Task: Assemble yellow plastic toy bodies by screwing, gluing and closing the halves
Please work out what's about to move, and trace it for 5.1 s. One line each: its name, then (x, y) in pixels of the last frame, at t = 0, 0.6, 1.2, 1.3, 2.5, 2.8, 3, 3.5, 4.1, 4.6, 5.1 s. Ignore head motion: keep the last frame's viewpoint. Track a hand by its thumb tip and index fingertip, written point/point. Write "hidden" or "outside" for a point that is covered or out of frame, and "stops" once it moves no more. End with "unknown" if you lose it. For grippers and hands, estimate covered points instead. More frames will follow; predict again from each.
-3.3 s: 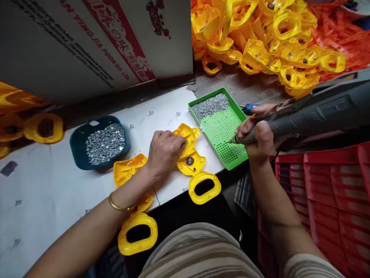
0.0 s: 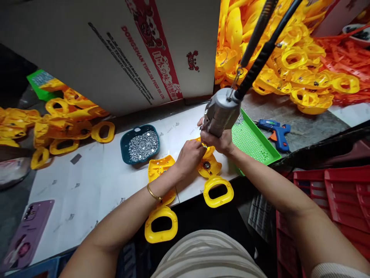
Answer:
grey electric screwdriver: (220, 116) (257, 135) (293, 160) (297, 166) (263, 198) (254, 189) (242, 200) (218, 209) (219, 209) (217, 209) (214, 214)
yellow plastic toy half: (162, 189) (168, 181) (178, 170) stops
left hand: (205, 147)/(207, 150) (182, 193)/(179, 167) (156, 147)/(157, 139) (154, 147)/(151, 139) (149, 160)/(153, 158) (151, 164)/(153, 160) (185, 192)/(187, 186) (197, 202)/(200, 196) (198, 201)/(203, 193) (200, 202)/(206, 199) (203, 201)/(204, 194)
right hand: (199, 132)/(203, 128) (225, 148)/(226, 138) (258, 169)/(251, 151) (258, 174)/(251, 157) (246, 199)/(241, 183) (242, 188)/(235, 172) (245, 205)/(228, 183) (217, 218)/(209, 195) (218, 220)/(213, 195) (217, 218)/(210, 196) (218, 231)/(204, 199)

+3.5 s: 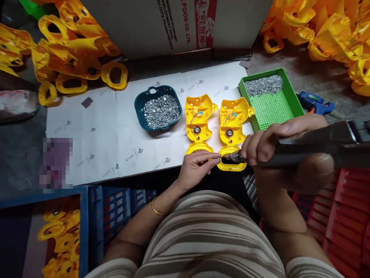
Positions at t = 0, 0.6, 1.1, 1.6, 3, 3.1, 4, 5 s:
grey electric screwdriver: (312, 151) (306, 152) (303, 152) (313, 153) hidden hidden (294, 136) (340, 136)
left hand: (221, 162)/(223, 157) (222, 161)/(225, 155) (222, 162)/(226, 161) (225, 162)/(225, 156) (233, 170)/(240, 155) (232, 171)/(240, 156) (168, 116)/(169, 114) (220, 145)/(220, 149)
right hand: (317, 157)/(284, 139) (317, 160)/(285, 142) (312, 159)/(279, 143) (323, 170)/(285, 140) unknown

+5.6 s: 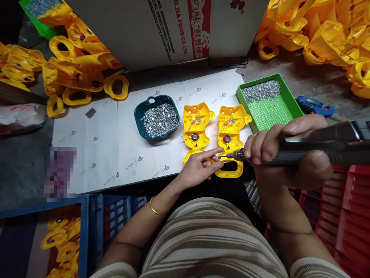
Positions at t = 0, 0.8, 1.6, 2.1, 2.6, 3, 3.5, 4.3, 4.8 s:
grey electric screwdriver: (315, 148) (310, 150) (336, 119) (305, 111) (281, 105) (347, 128) (337, 146) (305, 153) (333, 170)
left hand: (224, 164)/(223, 150) (221, 162)/(223, 164) (231, 181)/(236, 161) (226, 173)/(237, 162) (231, 180)/(239, 163) (173, 125)/(176, 117) (166, 122)/(167, 120) (158, 116)/(163, 112) (217, 162)/(218, 155)
right hand: (317, 156)/(299, 141) (290, 160)/(279, 147) (262, 131)/(262, 118) unknown

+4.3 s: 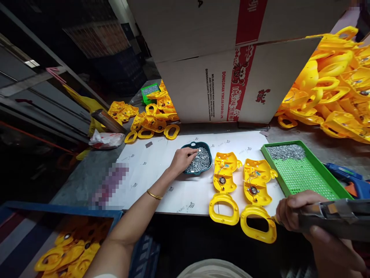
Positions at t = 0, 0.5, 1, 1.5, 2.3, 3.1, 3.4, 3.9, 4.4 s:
grey electric screwdriver: (338, 220) (348, 229) (343, 225) (337, 222) (333, 221) (296, 171) (291, 170) (286, 169) (289, 175)
yellow plastic toy half: (224, 181) (224, 181) (224, 181) (224, 181) (224, 181) (230, 186) stops
left hand: (198, 156)/(202, 153) (247, 211)/(248, 205) (249, 215)/(250, 208) (251, 214)/(250, 208) (248, 219)/(251, 213) (232, 204)/(225, 181) stops
right hand: (313, 227)/(294, 205) (359, 239)/(322, 210) (335, 231)/(311, 212) (331, 229)/(309, 210) (317, 232)/(296, 209) (252, 179)/(250, 169) (251, 179)/(247, 169) (249, 178)/(246, 169) unknown

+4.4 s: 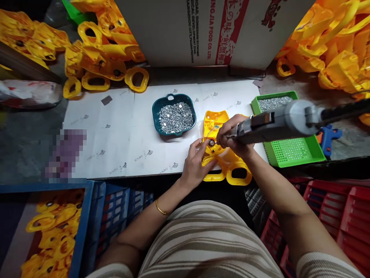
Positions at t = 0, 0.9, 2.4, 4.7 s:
grey electric screwdriver: (296, 124) (302, 139) (328, 148) (270, 108)
left hand: (214, 160)/(210, 139) (184, 116)/(185, 117) (219, 159)/(224, 145) (210, 153)/(205, 137)

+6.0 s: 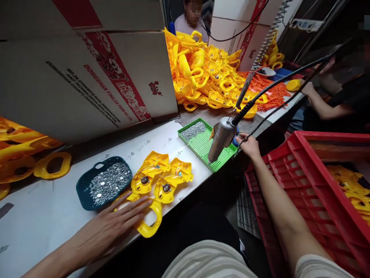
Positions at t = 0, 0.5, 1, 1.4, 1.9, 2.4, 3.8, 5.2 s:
yellow plastic toy half: (166, 188) (156, 199) (165, 192) (166, 191) (168, 190) (170, 189) (171, 190) (163, 195)
blue hot glue gun: (240, 141) (271, 133) (242, 156) (215, 177) (213, 177) (214, 176) (210, 176) (184, 156)
left hand: (134, 223)/(154, 212) (137, 226)/(151, 207) (192, 191)/(179, 164) (192, 193)/(180, 165) (193, 192)/(181, 165) (193, 192)/(182, 165) (192, 194)/(181, 166) (172, 168)/(161, 152)
right hand: (237, 138)/(240, 136) (257, 144)/(265, 139) unknown

